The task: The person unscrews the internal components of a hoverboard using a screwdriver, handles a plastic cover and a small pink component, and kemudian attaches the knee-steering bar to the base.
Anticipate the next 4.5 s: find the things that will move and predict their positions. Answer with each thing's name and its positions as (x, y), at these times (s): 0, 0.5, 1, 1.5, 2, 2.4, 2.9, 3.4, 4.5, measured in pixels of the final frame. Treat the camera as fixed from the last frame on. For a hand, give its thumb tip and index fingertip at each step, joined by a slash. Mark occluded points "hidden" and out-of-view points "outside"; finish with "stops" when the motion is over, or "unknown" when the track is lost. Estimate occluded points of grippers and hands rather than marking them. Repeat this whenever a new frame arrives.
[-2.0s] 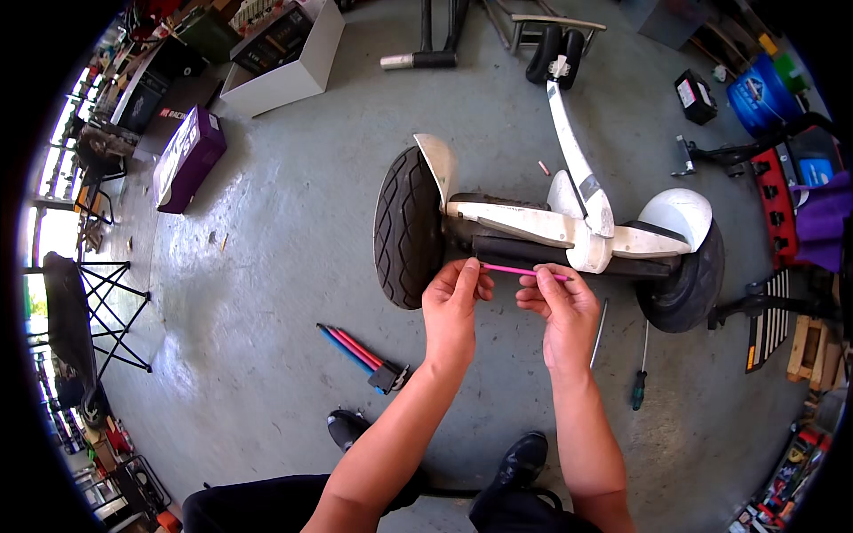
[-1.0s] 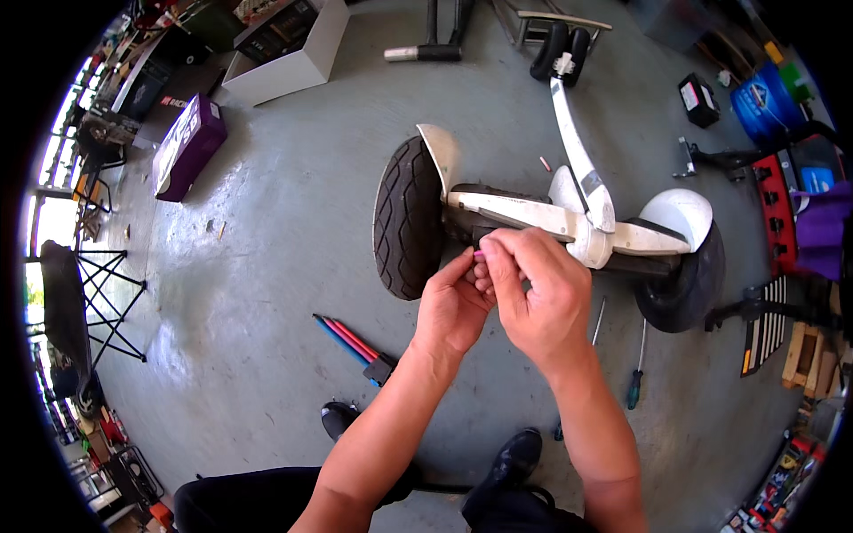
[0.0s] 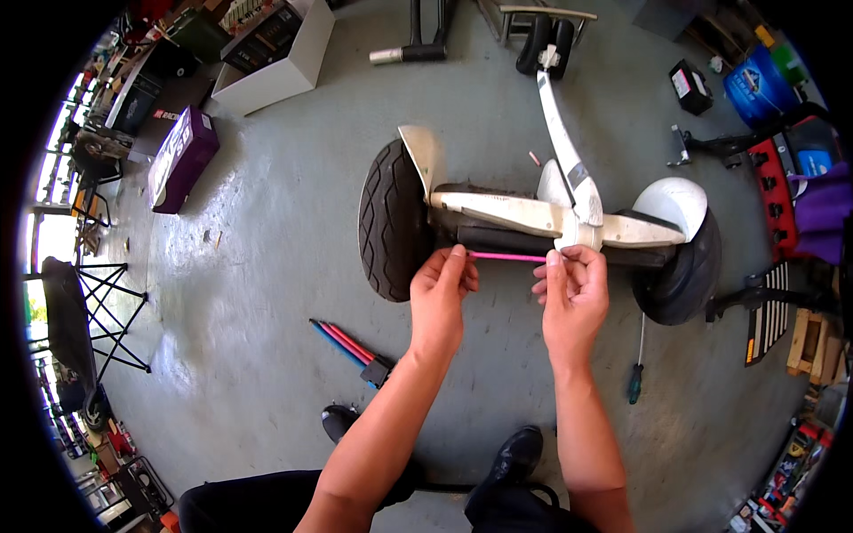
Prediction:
white hoverboard with knee-steering bar: (557, 224) (557, 224) (557, 224) (557, 224) (557, 224) (557, 224) (557, 224) (566, 228) (572, 291)
pink hex key: (509, 257) (500, 288) (479, 266) (487, 263) (500, 264) (500, 266) (493, 271) (451, 266) (457, 310)
left hand: (460, 248)/(469, 257) (466, 287)/(475, 294) (462, 263)/(472, 263) (461, 257)/(466, 260) (463, 259)/(465, 258) (463, 260)/(465, 258) (464, 265)/(467, 267) (386, 271)/(386, 276) (394, 330)/(407, 327)
right hand: (552, 254)/(558, 254) (527, 282)/(521, 275) (489, 271)/(490, 263) (502, 266)/(506, 260) (528, 268)/(522, 267) (532, 269)/(524, 271) (528, 270)/(519, 275) (536, 155)/(552, 161) (587, 359)/(613, 254)

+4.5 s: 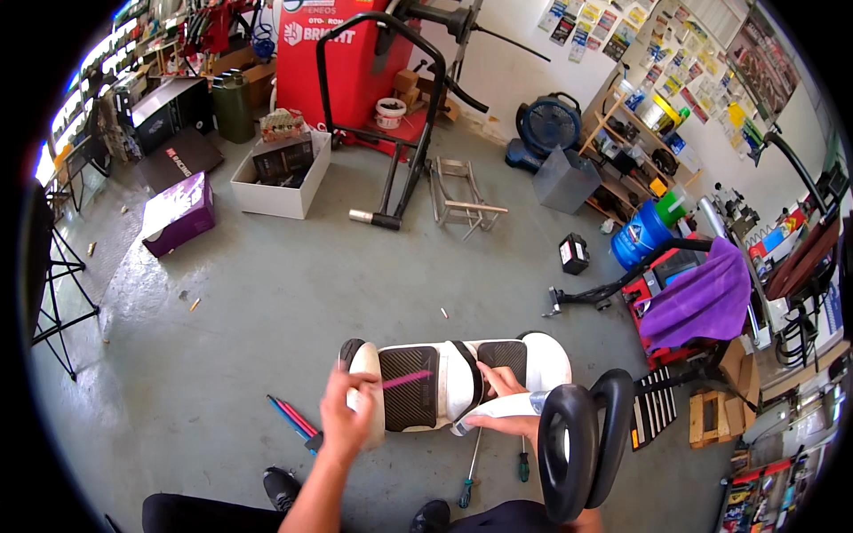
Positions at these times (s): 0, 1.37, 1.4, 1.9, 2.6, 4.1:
white hoverboard with knee-steering bar: (461, 382) (461, 375) (457, 376) (460, 390) (435, 356) (453, 328)
pink hex key: (401, 380) (383, 372) (381, 371) (385, 383) (369, 374) (221, 491)
left hand: (366, 387)/(373, 387) (363, 369)/(364, 372) (362, 368)/(362, 370) (370, 374)/(369, 367) (347, 359)/(344, 359) (194, 479)/(204, 478)
right hand: (473, 424)/(487, 365) (483, 406)/(491, 359) (485, 400)/(493, 361) (509, 325)/(512, 335) (458, 234)/(464, 251) (489, 213)/(492, 236)

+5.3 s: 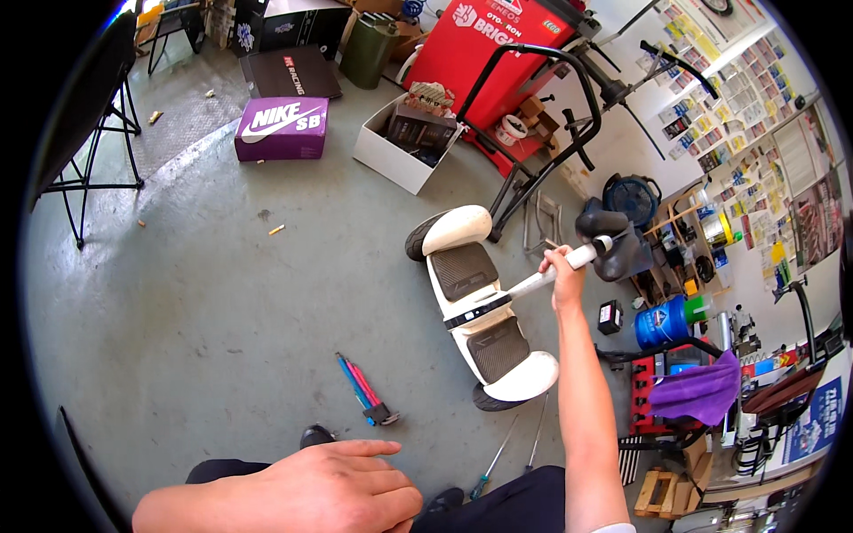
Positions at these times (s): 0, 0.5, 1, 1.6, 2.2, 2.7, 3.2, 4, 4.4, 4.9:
white hoverboard with knee-steering bar: (478, 309) (476, 318) (464, 352) (463, 363) stops
pink hex key: hidden (408, 503) (390, 481) (459, 480) (501, 479) (532, 462) (583, 476) (521, 516) (513, 513) outside
set of colored hex keys in a black holder: (368, 394) (368, 394) (368, 394) (368, 394) (354, 388) (474, 490) outside (479, 528) (477, 525) outside
left hand: (396, 530)/(383, 525) (399, 498)/(396, 492) (369, 471)/(373, 463) (458, 473)/(452, 471) (370, 417)/(375, 404) (478, 464)/(469, 455) (467, 506)/(466, 489) (475, 506)/(466, 489) (466, 504)/(456, 491) (471, 511)/(463, 501)
right hand: (546, 251)/(550, 259) (544, 287)/(551, 294) (522, 331)/(525, 328) (465, 504)/(467, 466) (516, 485)/(509, 482) (511, 496)/(510, 461) (579, 477)/(563, 471) (514, 529)/(521, 511) (498, 514)/(509, 510) (595, 529)/(591, 526)

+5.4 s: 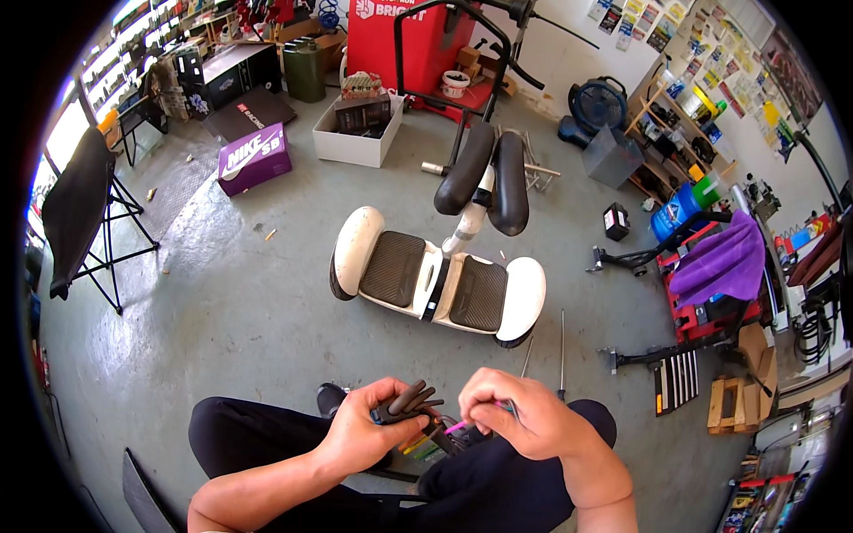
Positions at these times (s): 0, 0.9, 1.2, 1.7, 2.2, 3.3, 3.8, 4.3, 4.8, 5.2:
pink hex key: (462, 425) (434, 399) (443, 399) (438, 410) (434, 406) (427, 390) (431, 398) hidden hidden hidden
set of colored hex keys in a black holder: (413, 420) (392, 394) (399, 409) (395, 408) (392, 402) (393, 391) (396, 391) (394, 401) (386, 384) (378, 400)
left hand: (428, 419)/(423, 409) (402, 393)/(397, 386) (407, 401)/(400, 393) (407, 417)/(400, 387) (403, 410)/(395, 382) (404, 396)/(389, 375) (408, 396)/(393, 376) (407, 407)/(393, 387) (375, 353)/(379, 353) (406, 402)/(395, 378)
right hand: (472, 415)/(470, 408) (457, 395)/(449, 385) (463, 384)/(453, 376) (456, 390)/(408, 386) (454, 388)/(405, 380) (436, 384)/(452, 381) (440, 392)/(410, 389) (428, 413)/(402, 392) (410, 399)/(406, 370) (463, 346)/(469, 321)

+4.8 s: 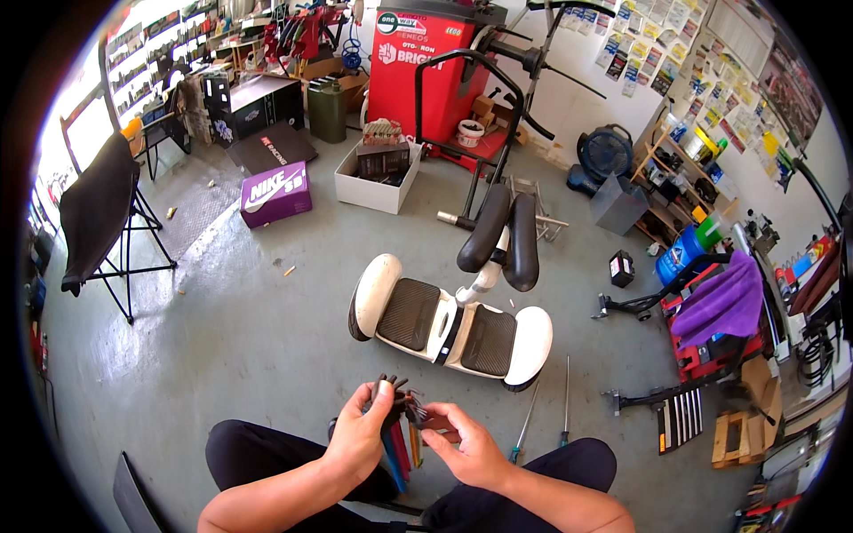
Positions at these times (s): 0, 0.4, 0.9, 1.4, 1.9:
white hoverboard with knee-steering bar: (450, 332) (450, 332) (450, 332) (430, 336) (397, 413)
set of colored hex keys in a black holder: (401, 420) (394, 434) (398, 440) (408, 451) (427, 468)
left hand: (393, 392)/(395, 393) (419, 437)/(409, 415) (424, 452)/(416, 434) (437, 470)/(430, 450) (449, 489)/(442, 468)
right hand: (423, 434)/(420, 408) (471, 389)/(477, 366) (454, 348)/(459, 314) (511, 230)/(514, 208) (491, 343)/(501, 308)

